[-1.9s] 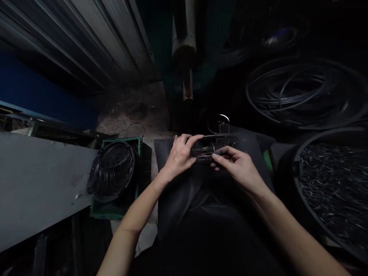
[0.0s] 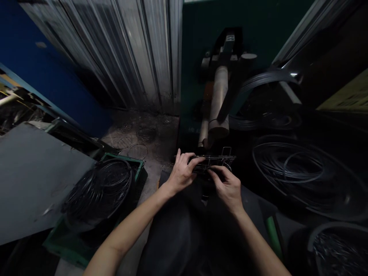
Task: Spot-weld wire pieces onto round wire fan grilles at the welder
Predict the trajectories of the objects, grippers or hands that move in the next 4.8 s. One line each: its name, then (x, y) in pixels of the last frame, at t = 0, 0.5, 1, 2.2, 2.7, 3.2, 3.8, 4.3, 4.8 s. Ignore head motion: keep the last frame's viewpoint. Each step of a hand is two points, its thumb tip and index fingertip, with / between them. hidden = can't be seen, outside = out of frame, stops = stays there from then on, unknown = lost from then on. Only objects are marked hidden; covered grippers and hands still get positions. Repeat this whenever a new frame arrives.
round wire fan grille: (209, 163) (211, 158) (210, 156) (208, 155) (213, 174) (209, 208) (207, 208) (201, 197) (218, 203)
left hand: (192, 170)/(203, 157) (192, 165)/(202, 153) (196, 161)/(202, 150) (194, 160)/(201, 148) (196, 179)/(197, 156) (199, 197)/(195, 164) (186, 214)/(178, 179) (181, 199)/(181, 172) (194, 202)/(204, 179)
right hand: (210, 171)/(208, 169) (209, 165)/(207, 164) (208, 162)/(207, 161) (207, 162)/(206, 160) (243, 175)/(240, 165) (230, 204)/(230, 186) (231, 205)/(231, 190) (318, 248)/(325, 251) (335, 269)/outside

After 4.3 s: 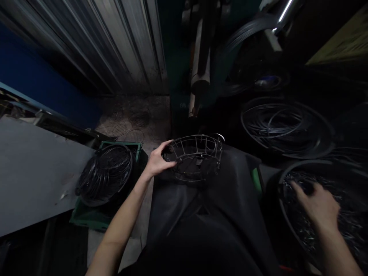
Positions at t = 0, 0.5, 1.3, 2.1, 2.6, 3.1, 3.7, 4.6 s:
round wire fan grille: (193, 157) (208, 160) (209, 159) (197, 138) (196, 128) (196, 122) stops
short bent wire piece: hidden hidden (221, 157) (199, 136) (196, 127) (195, 121) (194, 121) hidden
left hand: (176, 162)/(173, 141) (188, 163)/(194, 142) (193, 164)/(204, 149) (183, 147)/(193, 133) (183, 139)/(191, 124) (184, 133)/(189, 119) stops
right hand: (287, 177)/(292, 179) (299, 191)/(306, 206) (223, 161)/(223, 164) (199, 139)/(199, 141) (198, 129)/(198, 131) (196, 125)/(196, 126) (195, 122)/(196, 124) (197, 125)/(197, 122)

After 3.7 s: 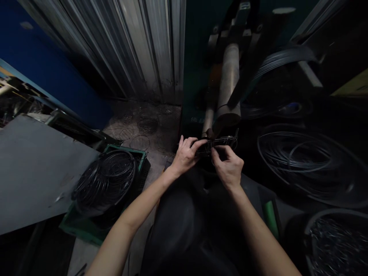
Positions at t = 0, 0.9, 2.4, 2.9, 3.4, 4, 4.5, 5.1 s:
round wire fan grille: (212, 146) (210, 145) (214, 170) (211, 170) (208, 166) (205, 164) (212, 163) (209, 161)
short bent wire piece: hidden hidden hidden hidden hidden hidden (231, 183) (212, 161)
left hand: (198, 153)/(205, 140) (197, 152)/(204, 141) (196, 176)/(195, 159) (200, 175)/(199, 157) (198, 174)/(193, 153) (197, 172)/(192, 152) (201, 170)/(205, 155) (198, 166)/(204, 153)
right hand: (213, 148)/(213, 149) (214, 152)/(213, 148) (337, 259)/(340, 257) (361, 268)/outside (342, 251)/(338, 249) (362, 267)/(348, 256) (239, 188)/(236, 186) (212, 163)/(211, 162)

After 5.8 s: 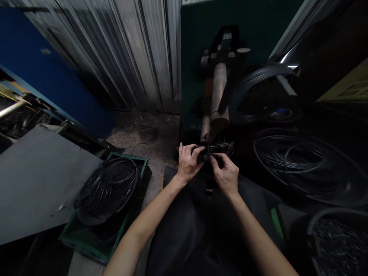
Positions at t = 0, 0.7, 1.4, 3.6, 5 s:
round wire fan grille: (209, 151) (210, 148) (209, 147) (211, 167) (210, 152)
left hand: (203, 159)/(203, 147) (204, 156)/(203, 144) (204, 154)/(202, 143) (200, 173)/(203, 158) (201, 160)/(204, 147)

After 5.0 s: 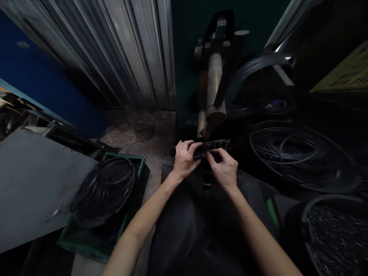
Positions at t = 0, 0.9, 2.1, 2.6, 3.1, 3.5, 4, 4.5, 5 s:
round wire fan grille: (207, 148) (206, 144) (205, 155) (209, 167) (207, 165) (207, 163) (205, 158) (207, 153) (207, 149)
short bent wire piece: hidden hidden hidden hidden hidden (220, 173) (206, 159) (207, 155) (207, 151)
left hand: (198, 157)/(200, 143) (199, 151)/(199, 139) (190, 162)/(185, 147) (195, 173)/(195, 156) (193, 175)/(193, 157) (199, 168)/(200, 153) (198, 166)/(201, 153) (201, 162)/(203, 149) (201, 157)/(203, 144)
right hand: (208, 152)/(207, 154) (206, 148)/(206, 149) (312, 228)/(324, 236) (324, 221)/(323, 223) (264, 213)/(256, 203) (229, 179)/(227, 175) (207, 162)/(207, 163) (208, 159)/(207, 158) (208, 154)/(208, 153)

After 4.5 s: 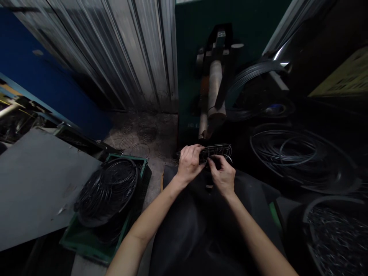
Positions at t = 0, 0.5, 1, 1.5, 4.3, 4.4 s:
round wire fan grille: (208, 153) (209, 149) (208, 147) (208, 145) hidden (223, 163)
left hand: (203, 161)/(205, 149) (203, 157)/(205, 144) (202, 154)/(204, 142) (202, 152)/(203, 140) unknown
right hand: (209, 158)/(209, 158) (210, 154)/(209, 153) (209, 152)/(209, 151) (209, 150)/(209, 150) (287, 213)/(278, 210) (274, 202)/(268, 201)

